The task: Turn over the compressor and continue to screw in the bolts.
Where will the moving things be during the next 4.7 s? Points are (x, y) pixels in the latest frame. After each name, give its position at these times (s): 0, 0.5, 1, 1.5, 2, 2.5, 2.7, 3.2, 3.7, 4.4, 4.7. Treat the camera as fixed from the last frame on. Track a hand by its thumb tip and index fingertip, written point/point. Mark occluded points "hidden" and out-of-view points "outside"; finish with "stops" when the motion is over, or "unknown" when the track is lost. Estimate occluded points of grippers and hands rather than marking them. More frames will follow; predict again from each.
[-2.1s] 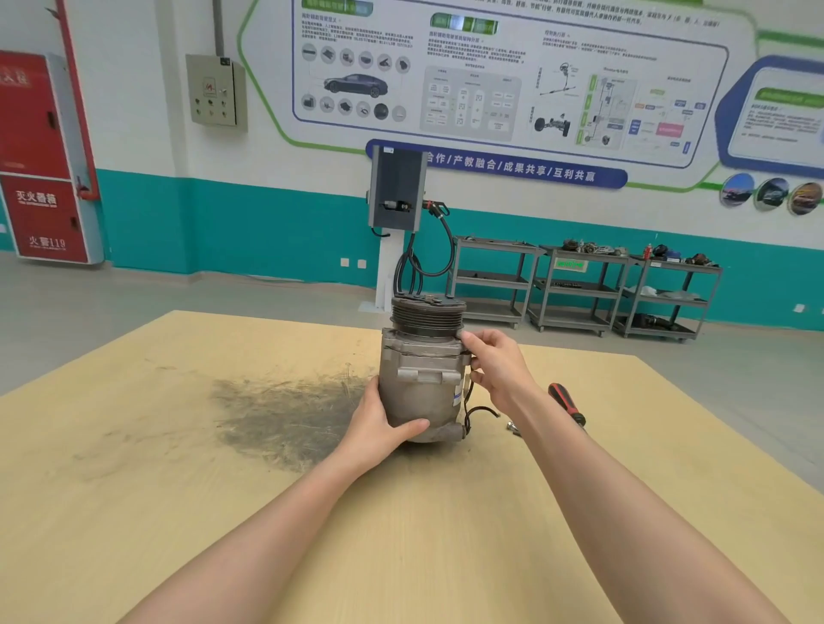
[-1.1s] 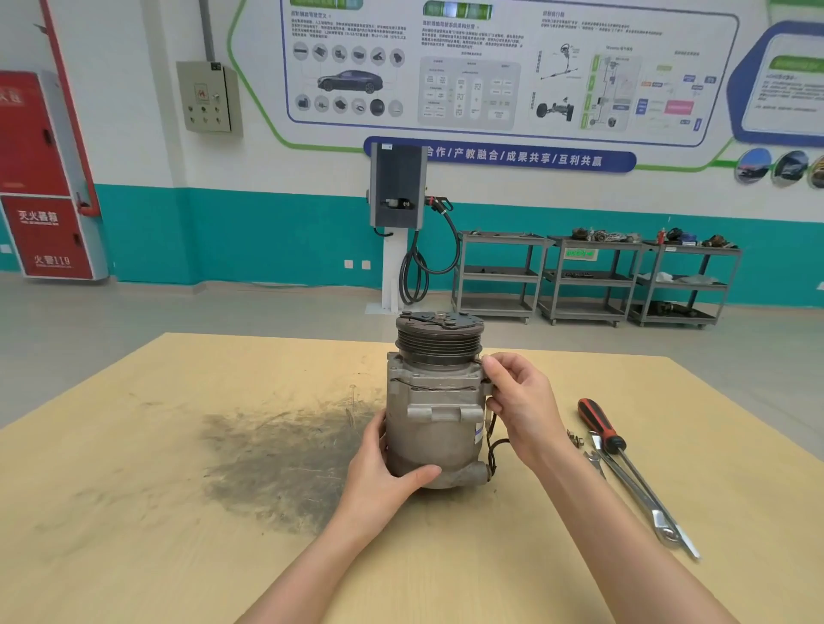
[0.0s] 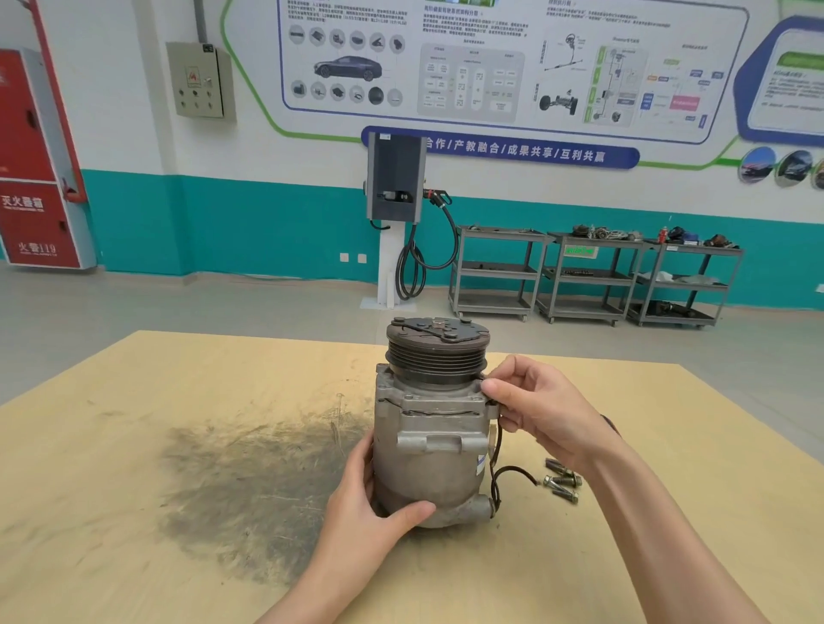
right hand: (481, 384)/(485, 386) (488, 386)/(478, 384) (493, 381)/(477, 385) (491, 385)/(478, 386) (487, 385)/(477, 385) (489, 386)/(482, 387) (485, 386)/(484, 387) (483, 386)/(483, 386) (480, 385)/(484, 387) (551, 431)/(553, 432) (567, 481)/(560, 479)

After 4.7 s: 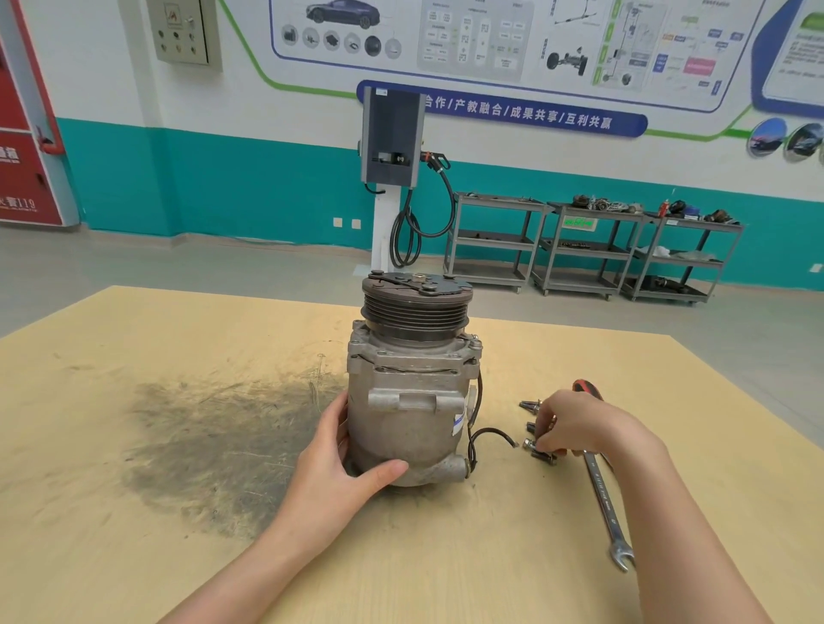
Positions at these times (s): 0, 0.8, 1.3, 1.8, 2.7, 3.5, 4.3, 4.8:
short hex flange bolt: (532, 446) (492, 322) (459, 331) (454, 342) (459, 341) (459, 344) stops
right hand: (546, 444)/(539, 443) (491, 316)/(490, 308) (452, 330)/(459, 325) (451, 333)/(453, 339) (447, 327)/(466, 337) (448, 340)/(454, 341) (431, 337)/(458, 352) (445, 346)/(443, 350)

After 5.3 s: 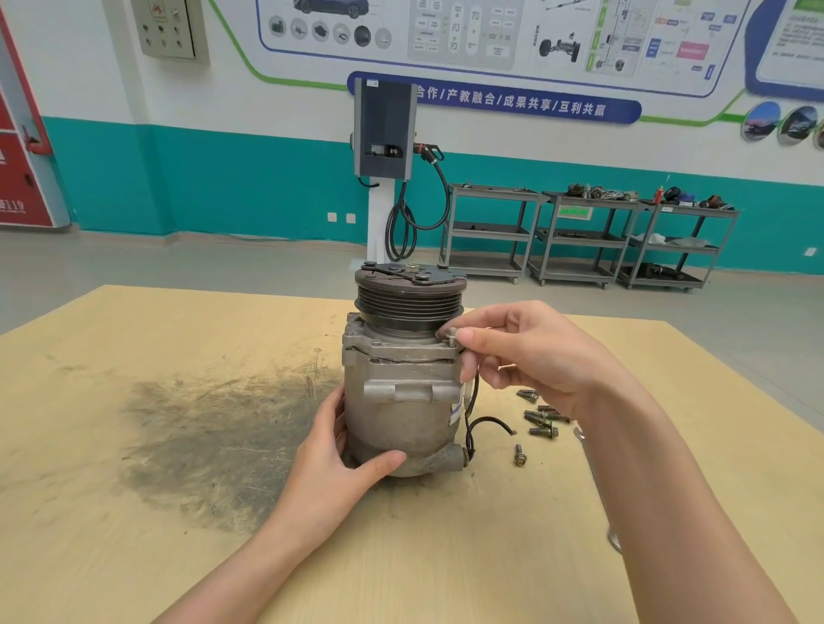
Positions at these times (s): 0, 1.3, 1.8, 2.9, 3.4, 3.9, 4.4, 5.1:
right hand: (451, 334)/(442, 337) (430, 334)/(453, 339) (446, 337)/(442, 336) (441, 337)/(438, 342) (442, 333)/(438, 342) (444, 328)/(439, 348) stops

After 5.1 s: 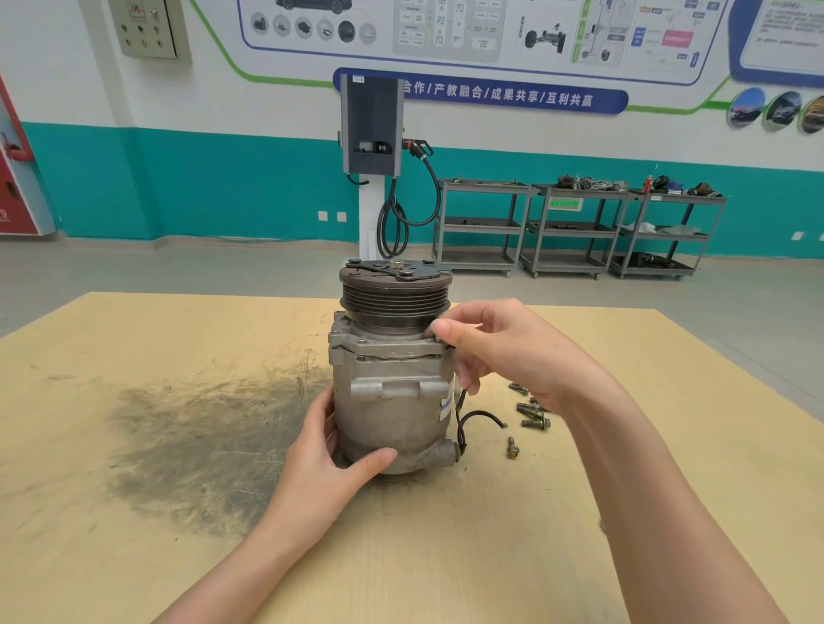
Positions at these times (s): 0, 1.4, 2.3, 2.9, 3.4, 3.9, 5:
left hand: (393, 455)/(345, 377) (393, 457)/(344, 378) (410, 454)/(347, 374) (402, 462)/(344, 373) stops
right hand: (431, 320)/(426, 337) (430, 323)/(440, 297) (426, 314)/(453, 280) (425, 325)/(439, 319) (421, 343)/(431, 331) (429, 334)/(429, 331) (423, 332)/(419, 330)

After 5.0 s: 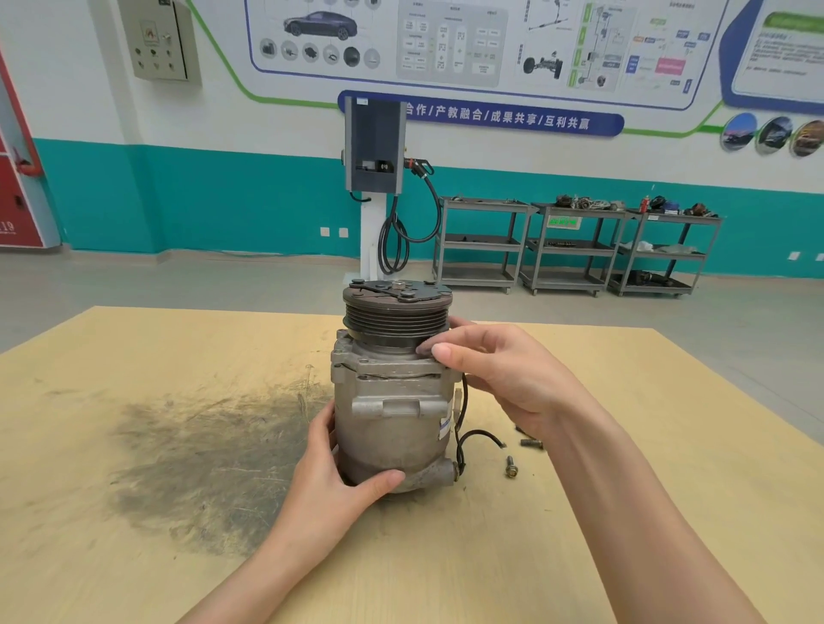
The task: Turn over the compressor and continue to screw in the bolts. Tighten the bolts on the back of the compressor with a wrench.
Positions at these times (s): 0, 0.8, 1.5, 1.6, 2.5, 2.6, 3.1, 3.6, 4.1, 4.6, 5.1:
silver open-end wrench: hidden hidden hidden hidden (591, 495) (591, 495) (594, 496) (591, 493) (592, 416) (515, 347) (557, 306)
right hand: (423, 352)/(419, 350) (421, 358)/(433, 357) (415, 356)/(434, 355) (418, 358)/(419, 351) (528, 326)/(538, 332) (551, 359)/(552, 366) (576, 462)/(587, 462) (562, 456)/(576, 459) (569, 365)/(561, 389) (504, 339)/(481, 307) (539, 285)/(503, 297)

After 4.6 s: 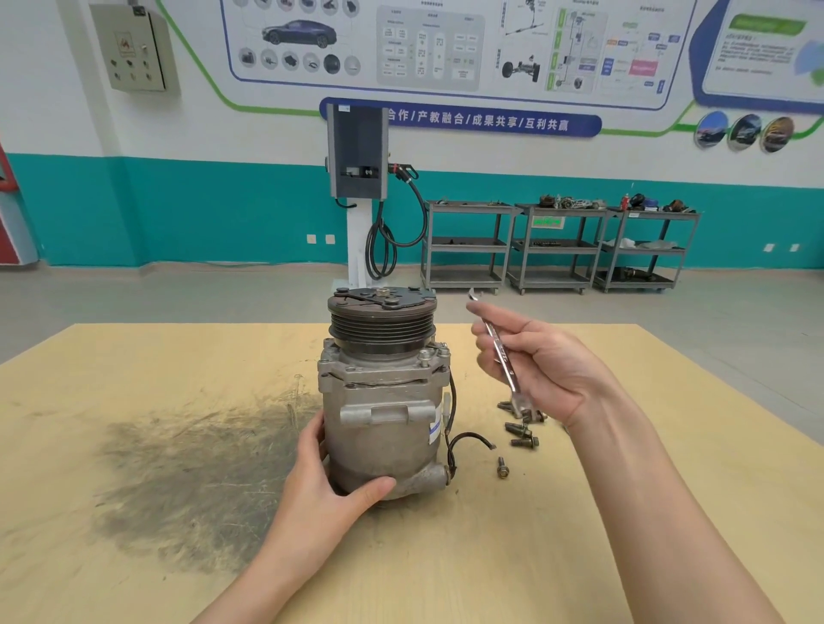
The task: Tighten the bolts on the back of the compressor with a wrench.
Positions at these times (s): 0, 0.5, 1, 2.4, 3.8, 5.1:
silver open-end wrench: (498, 350) (537, 309) (495, 336) (487, 344) (463, 317) (464, 326)
right hand: (490, 342)/(465, 311) (520, 287)/(486, 300) (489, 314)/(466, 334) (458, 323)/(459, 345) (453, 308)/(441, 330) (454, 314)/(446, 331)

